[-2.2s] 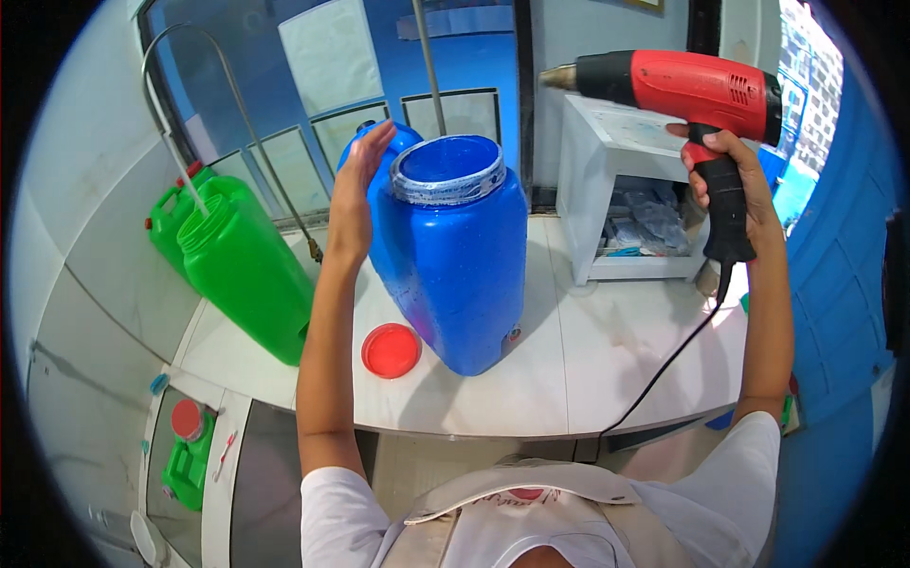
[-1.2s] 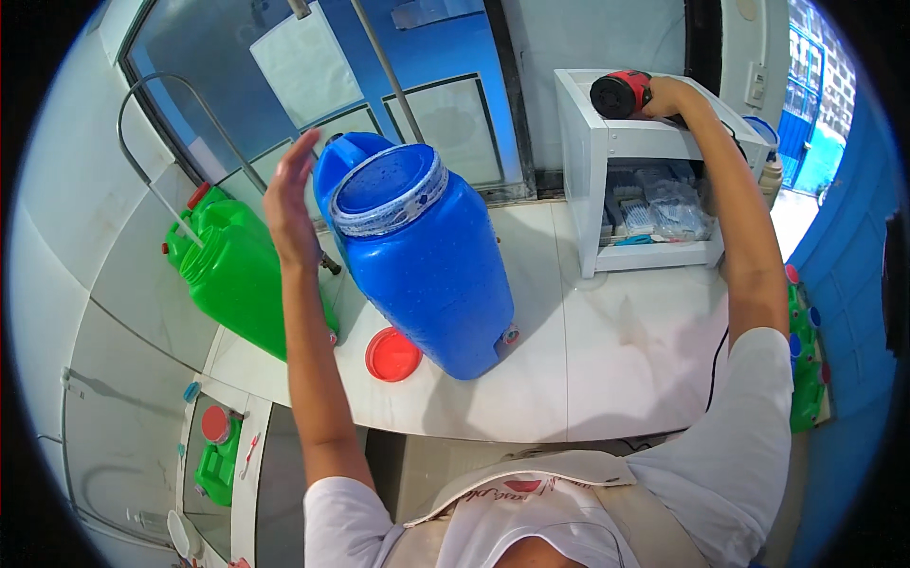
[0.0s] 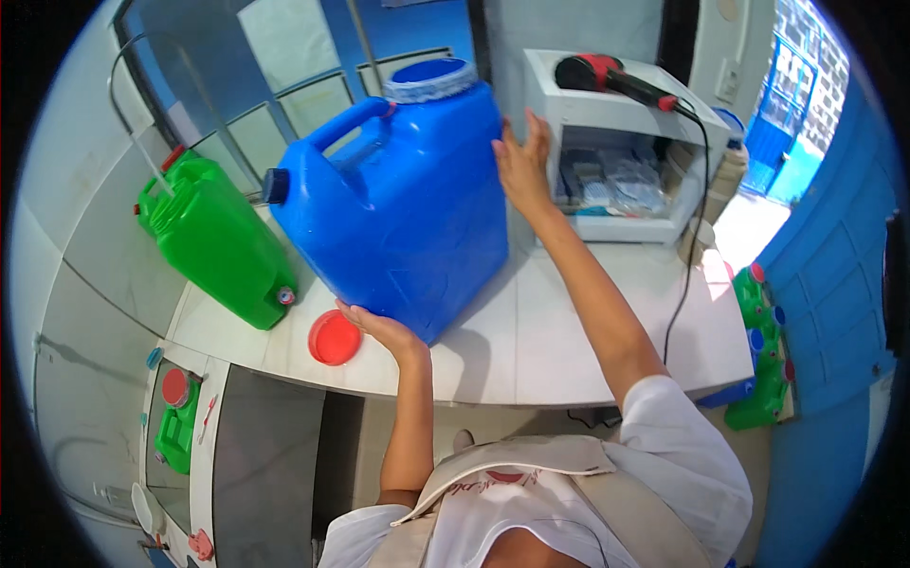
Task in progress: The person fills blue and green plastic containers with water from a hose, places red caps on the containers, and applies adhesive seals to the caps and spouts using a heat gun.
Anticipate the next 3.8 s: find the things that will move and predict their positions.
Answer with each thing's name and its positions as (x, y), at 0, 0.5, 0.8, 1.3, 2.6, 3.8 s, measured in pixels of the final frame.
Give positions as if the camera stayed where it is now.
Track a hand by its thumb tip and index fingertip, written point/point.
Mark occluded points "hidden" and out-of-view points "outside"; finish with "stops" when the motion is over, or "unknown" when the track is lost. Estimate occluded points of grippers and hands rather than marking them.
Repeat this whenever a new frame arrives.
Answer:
red and black heat gun: (600, 74) (600, 74) (600, 74) (600, 74) (652, 106) (598, 329)
small printed plastic seal: hidden hidden hidden hidden (235, 225) (294, 192)
left hand: (347, 308)/(341, 287) (458, 311)/(405, 301) (526, 289)/(508, 255) (566, 244)/(563, 223) (238, 238)/(237, 241) (288, 189)/(286, 182)
right hand: (494, 144)/(507, 119) (626, 187)/(622, 184) (609, 185)/(613, 183) (618, 191)/(619, 194) (632, 188)/(628, 161) (579, 444)/(552, 383)

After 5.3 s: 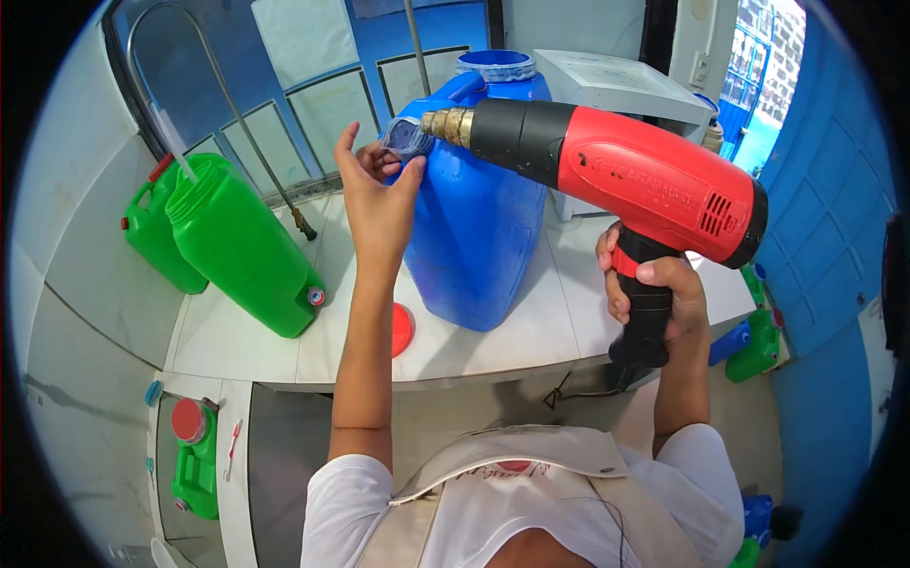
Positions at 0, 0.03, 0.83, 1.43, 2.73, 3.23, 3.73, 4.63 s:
red and black heat gun: (633, 177) (631, 177) (686, 88) (628, 68) (605, 67) stops
blue water container: (472, 213) (472, 213) (472, 213) (506, 175) (482, 256) (591, 378) (590, 481) (551, 481)
left hand: (417, 158)/(360, 128) (412, 160)/(357, 129) (417, 162)/(362, 127) (488, 92)/(457, 76) (407, 152)/(401, 140) (597, 372)/(594, 346) (574, 502)/(569, 483) (528, 495)/(523, 495)
right hand: (648, 272)/(613, 248) (647, 270)/(613, 245) (683, 138)/(666, 141) (645, 82)/(642, 73) (572, 267)/(541, 272) (644, 372)/(626, 367) (653, 476)/(640, 473) outside

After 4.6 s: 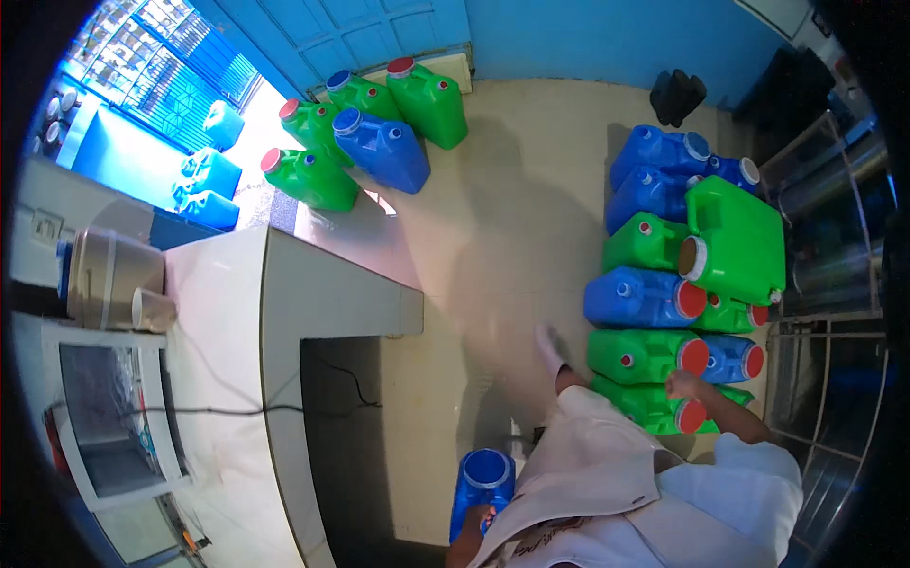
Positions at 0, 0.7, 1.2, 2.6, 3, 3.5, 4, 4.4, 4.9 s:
blue water container: (483, 494) (506, 206) (487, 95) stops
left hand: (500, 501)/(498, 507) (516, 220)/(517, 229) (490, 243)/(482, 235) unknown
right hand: (667, 399)/(669, 390) (685, 279)/(682, 282) (641, 247)/(638, 250) outside outside outside outside outside outside

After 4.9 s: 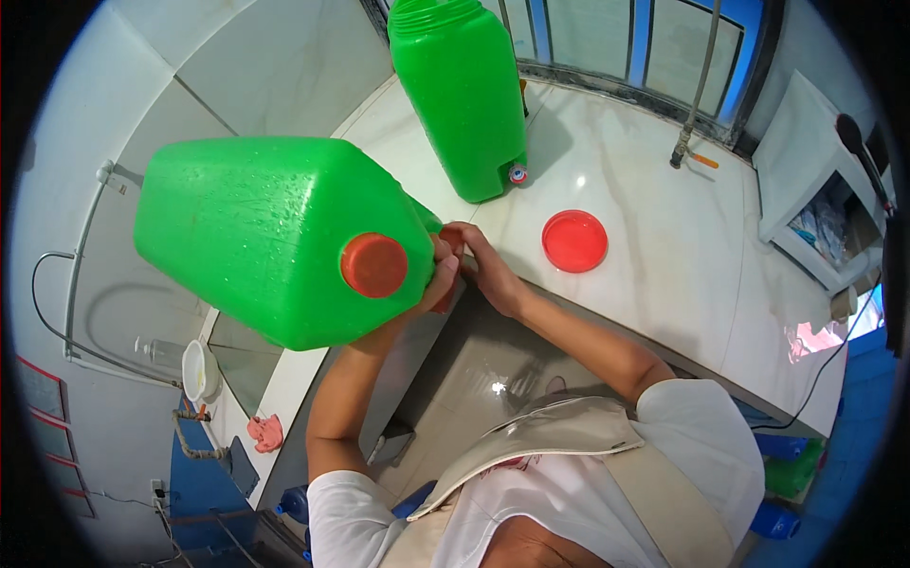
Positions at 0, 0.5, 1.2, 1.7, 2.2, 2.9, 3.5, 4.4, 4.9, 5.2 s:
green water container with small red cap: (284, 239) (253, 319) (248, 321) (299, 364) (825, 283) (716, 155) (729, 151) stops
large red lid: (449, 263) (430, 329) (452, 344) (593, 293) (728, 269) (732, 285) stops
small printed plastic seal: hidden hidden hidden hidden hidden hidden hidden hidden (823, 197) (769, 221)
left hand: (452, 265)/(444, 258) (435, 325)/(428, 327) (436, 310)/(427, 309) (460, 245)/(455, 252) outside outside/(662, 8) (590, 10)/(596, 13) (774, 262)/(773, 259) (775, 238)/(771, 234) (775, 231)/(767, 228)
right hand: (474, 229)/(445, 226) (468, 263)/(447, 283) (465, 367)/(434, 335) (602, 289)/(611, 235) (750, 253)/(739, 249) (715, 155)/(701, 151) (725, 132)/(709, 124) (795, 220)/(797, 218) (822, 202)/(819, 199) (773, 251)/(770, 236)

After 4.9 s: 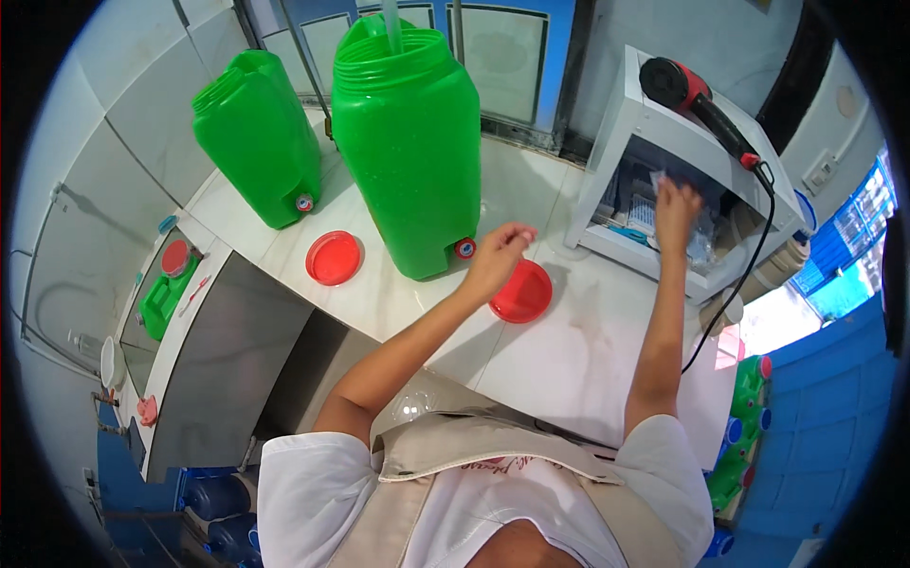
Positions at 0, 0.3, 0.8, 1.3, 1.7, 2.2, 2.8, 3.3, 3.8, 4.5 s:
red and black heat gun: (682, 92) (682, 92) (682, 92) (682, 92) (682, 87) (778, 94) (663, 315) (557, 289) (557, 284) (675, 257)
small printed plastic seal: (660, 182) (510, 215) (479, 271) (458, 279) (468, 247) stops
left hand: (527, 233)/(533, 231) (517, 224)/(516, 223) (471, 266)/(467, 273) (452, 281)/(449, 284) (469, 262)/(470, 254) (474, 263)/(475, 260) (468, 273)/(465, 263) (447, 260)/(458, 250) (444, 260)/(457, 250) (419, 291)/(435, 283)
right hand: (656, 187)/(655, 186) (518, 248)/(515, 232) (491, 268)/(490, 270) (519, 244)/(518, 248) (703, 109)/(707, 100) (782, 113)/(776, 124) (649, 375)/(644, 355) (546, 330)/(545, 323) (547, 320)/(545, 315) (649, 303)/(648, 298)

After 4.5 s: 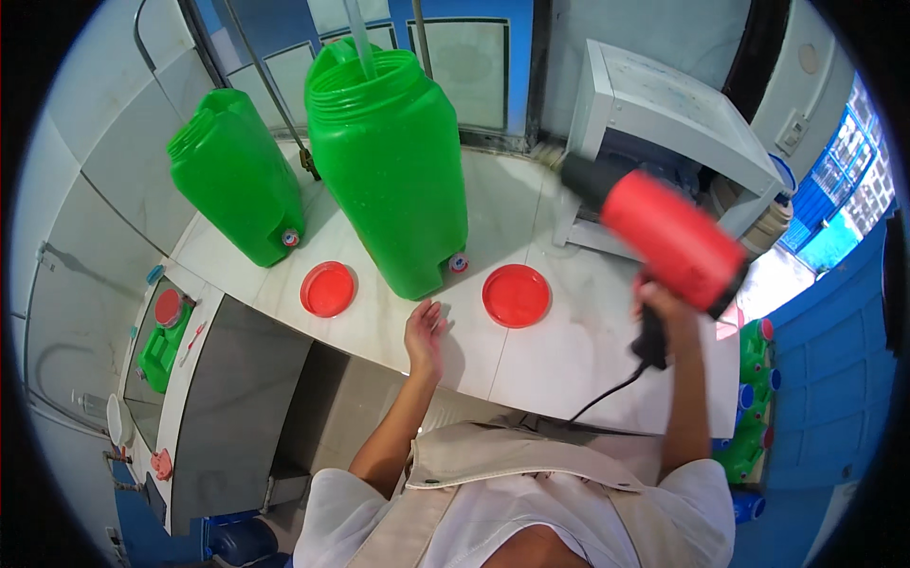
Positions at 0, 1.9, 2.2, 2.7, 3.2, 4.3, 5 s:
red and black heat gun: (661, 239) (633, 72) stops
large red lid: (328, 288) (210, 247) (210, 222) (188, 127) (182, 143) (210, 128) (223, 144)
left hand: (416, 311)/(430, 301) (208, 256)/(208, 250) (204, 222)/(221, 218) (183, 128)/(190, 116) (167, 134)/(181, 120) (186, 124)/(204, 112) (215, 178)/(231, 170)
right hand: (644, 287)/(641, 283) (315, 182)/(314, 164) (331, 190)/(336, 171) (204, 88)/(200, 89) (179, 127)/(202, 127) (213, 108)/(225, 106) (278, 205)/(280, 211)

